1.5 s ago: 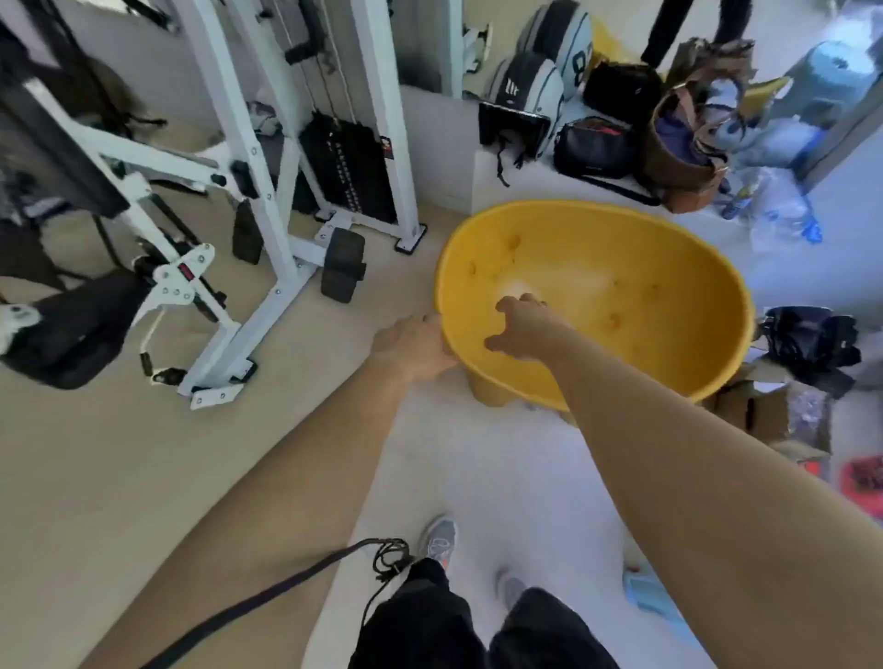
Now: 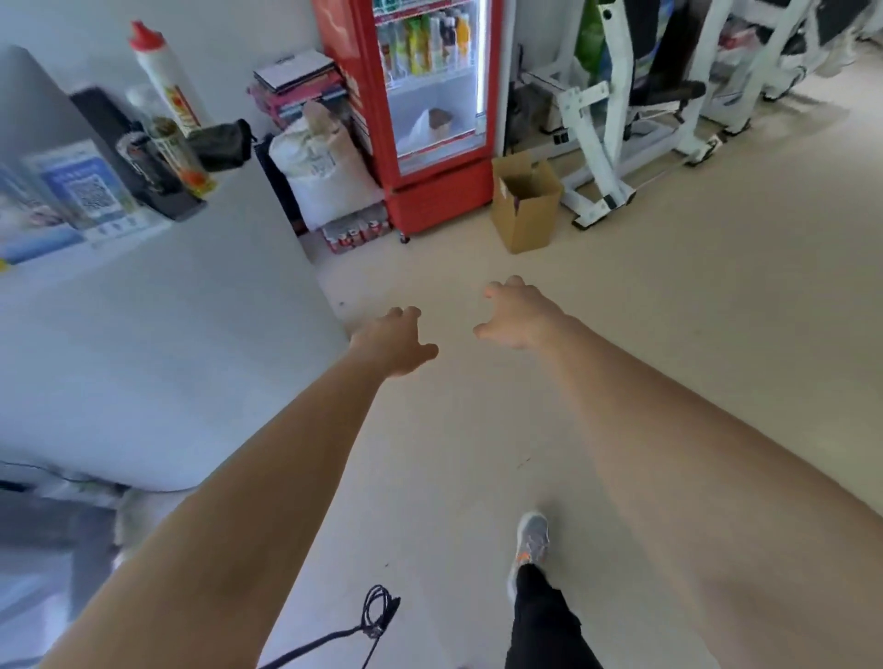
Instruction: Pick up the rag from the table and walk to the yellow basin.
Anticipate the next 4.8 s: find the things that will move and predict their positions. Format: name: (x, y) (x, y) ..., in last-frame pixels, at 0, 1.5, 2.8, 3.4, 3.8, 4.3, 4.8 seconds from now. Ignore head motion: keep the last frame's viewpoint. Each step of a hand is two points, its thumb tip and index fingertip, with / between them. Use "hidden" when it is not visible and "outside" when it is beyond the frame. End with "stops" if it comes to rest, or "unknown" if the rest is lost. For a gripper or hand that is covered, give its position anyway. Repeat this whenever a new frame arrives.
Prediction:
gray and green rag: (221, 145) (216, 122) (378, 414) outside outside hidden hidden
left hand: (435, 346)/(414, 311) (250, 162)/(221, 133) (405, 384)/(384, 411) outside outside unknown
right hand: (482, 330)/(489, 297) (261, 147)/(259, 147) (374, 371)/(374, 398) outside outside unknown

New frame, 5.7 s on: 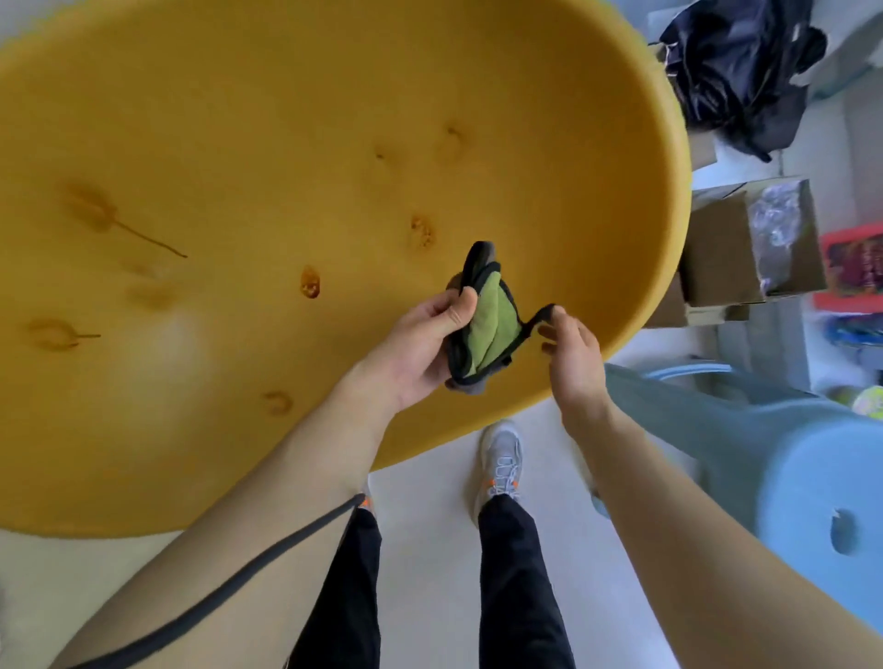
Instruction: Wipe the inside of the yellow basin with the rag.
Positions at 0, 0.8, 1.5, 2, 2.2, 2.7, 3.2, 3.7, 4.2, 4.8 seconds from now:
gray and green rag: (484, 320) (462, 208) (440, 293) (425, 158) (443, 291) (364, 137) (445, 336) (548, 163) (545, 95) (478, 250)
left hand: (475, 298)/(494, 305) (412, 280)/(413, 263) (390, 299)/(390, 301) (379, 274)/(381, 262) (376, 282)/(378, 273) (358, 273)/(362, 264) (379, 260)/(382, 249) (398, 244)/(396, 231) (441, 270)/(438, 260) (406, 297)/(406, 291)
right hand: (554, 307)/(537, 315) (446, 234)/(447, 180) (443, 320)/(405, 290) (431, 184)/(404, 156) (443, 326)/(414, 293) (375, 126)/(358, 125) (441, 337)/(438, 334) (567, 171)/(570, 168) (572, 99)/(570, 101) (486, 244)/(482, 237)

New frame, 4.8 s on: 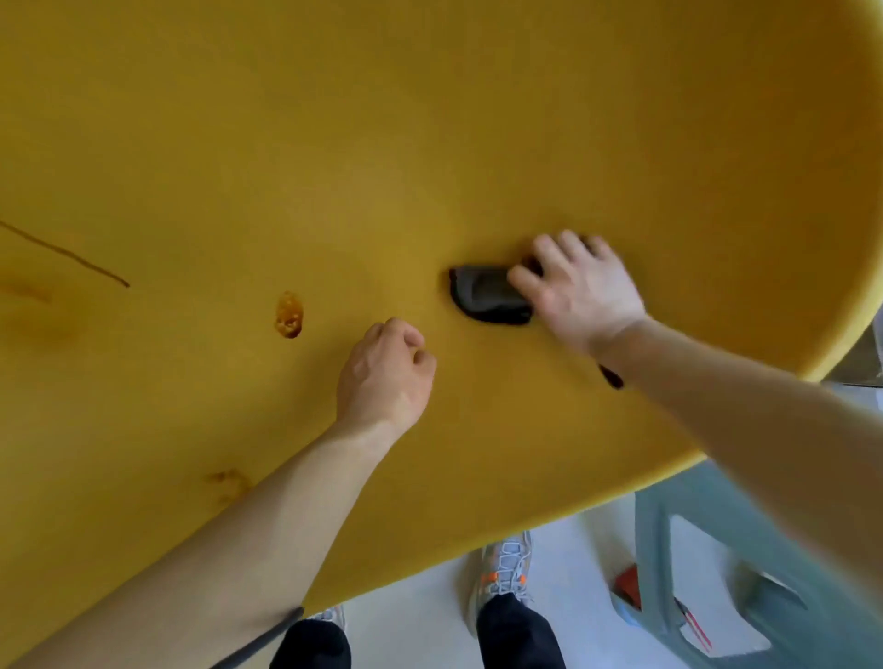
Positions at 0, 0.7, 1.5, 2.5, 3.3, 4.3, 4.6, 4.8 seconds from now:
gray and green rag: (524, 292) (404, 450) (302, 495) outside (169, 386) (145, 233) (339, 418) (297, 349)
left hand: (418, 348)/(418, 339) (452, 438)/(418, 393) (307, 511)/(328, 487) outside (166, 404)/(203, 357) (128, 250)/(158, 206) (344, 449)/(374, 404) (303, 350)/(328, 310)
right hand: (539, 285)/(530, 274) (466, 478)/(447, 445) (397, 450)/(398, 420) (231, 555)/(280, 484) (223, 559)/(280, 484) (366, 457)/(399, 405) (393, 465)/(412, 411) (392, 455)/(403, 387)

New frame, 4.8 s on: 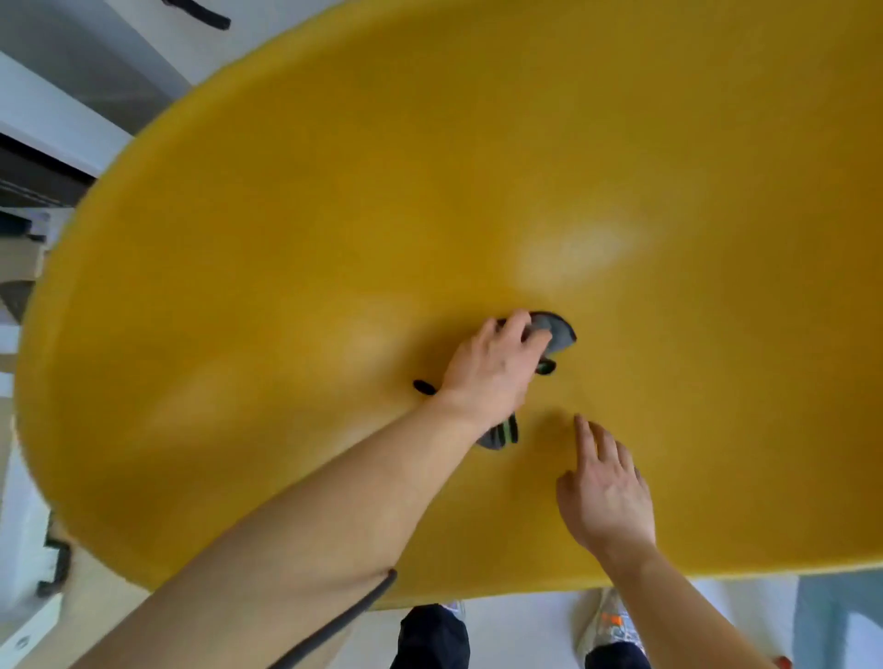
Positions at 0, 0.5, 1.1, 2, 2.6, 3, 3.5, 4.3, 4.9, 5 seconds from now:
gray and green rag: (508, 366) (461, 285) (300, 248) (250, 177) (104, 289) (181, 400) (483, 491) (376, 453) outside outside
left hand: (513, 367)/(538, 336) (466, 296)/(502, 275) (293, 266)/(329, 215) (18, 312)/(78, 314) outside/(65, 294) outside/(59, 345) outside/(60, 396) outside/(33, 402) outside outside
right hand: (572, 473)/(584, 412) (555, 389)/(572, 345) (444, 349)/(464, 309) (220, 190)/(273, 141) (93, 349)/(109, 274) (145, 398)/(190, 358) (472, 528)/(481, 483) (350, 464)/(380, 434) outside outside

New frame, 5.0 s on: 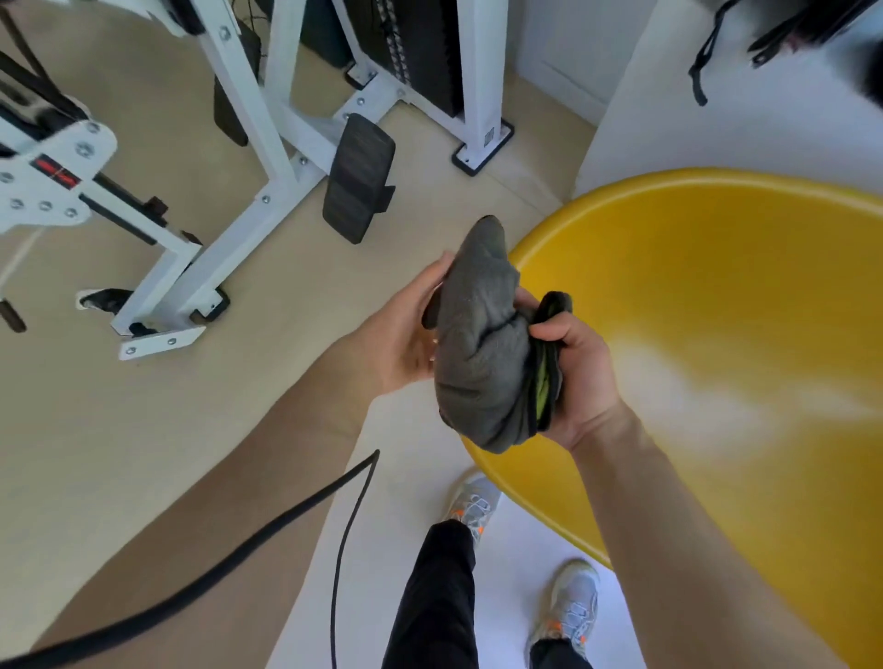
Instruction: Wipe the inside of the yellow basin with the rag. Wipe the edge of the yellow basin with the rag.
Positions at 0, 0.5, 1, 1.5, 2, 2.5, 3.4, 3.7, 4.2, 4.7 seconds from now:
gray and green rag: (493, 345) (503, 307) (499, 315) (523, 291) (516, 308) (548, 275) (603, 244) (676, 212) (733, 207) (756, 210)
left hand: (465, 258)/(497, 291) (409, 296)/(412, 309) (506, 323)/(468, 316) (540, 264)/(510, 240) (534, 278)/(501, 262) (572, 240)/(533, 214) (642, 209)/(611, 184) (769, 220)/(767, 180) (820, 222)/(821, 184) (815, 213)/(793, 179)
right hand: (527, 326)/(489, 284) (586, 261)/(582, 268) (558, 225)/(564, 192) (560, 229)/(566, 200) (652, 249)/(649, 170) (721, 232)/(730, 159) (803, 274)/(856, 187) (821, 269)/(861, 193) outside outside

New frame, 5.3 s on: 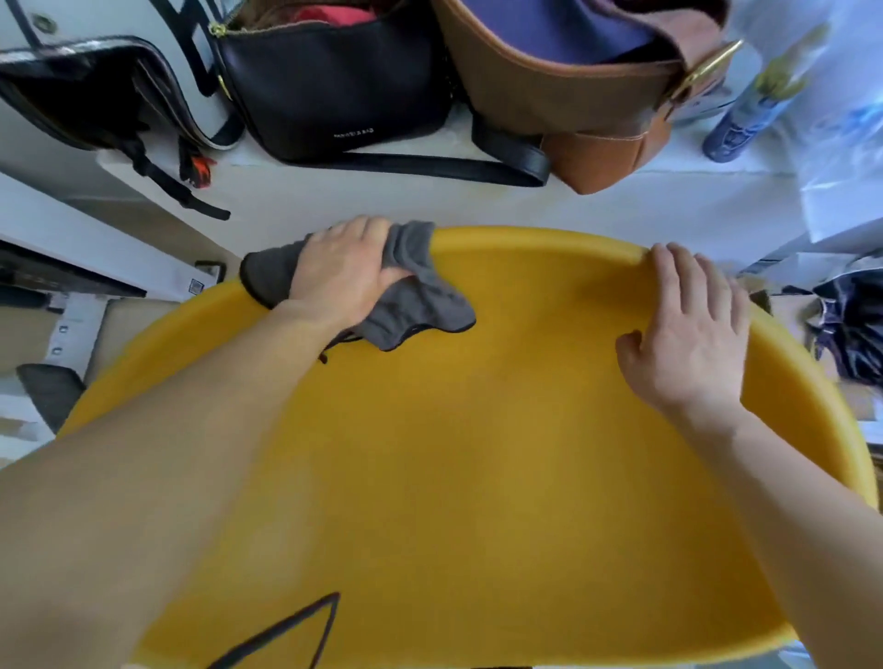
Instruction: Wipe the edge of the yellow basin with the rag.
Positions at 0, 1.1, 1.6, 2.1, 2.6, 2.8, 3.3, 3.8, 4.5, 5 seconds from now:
gray and green rag: (370, 283) (605, 291) (744, 352) (816, 445) (790, 439) (801, 447) (822, 534) (746, 581) (596, 604) (519, 601)
left hand: (408, 262)/(381, 240) (743, 321)/(724, 276) outside/(874, 441) outside (807, 303)/(796, 288) (822, 331)/(778, 318) (881, 466)/outside (864, 499)/(880, 444) (597, 548)/(601, 514) (479, 575)/(505, 540)
right hand: (641, 336)/(671, 251) (782, 511)/(880, 435) (833, 567)/outside outside (802, 414)/outside (831, 431)/outside (852, 531)/outside (807, 593)/(854, 599) (592, 630)/(600, 642) (526, 626)/(524, 640)

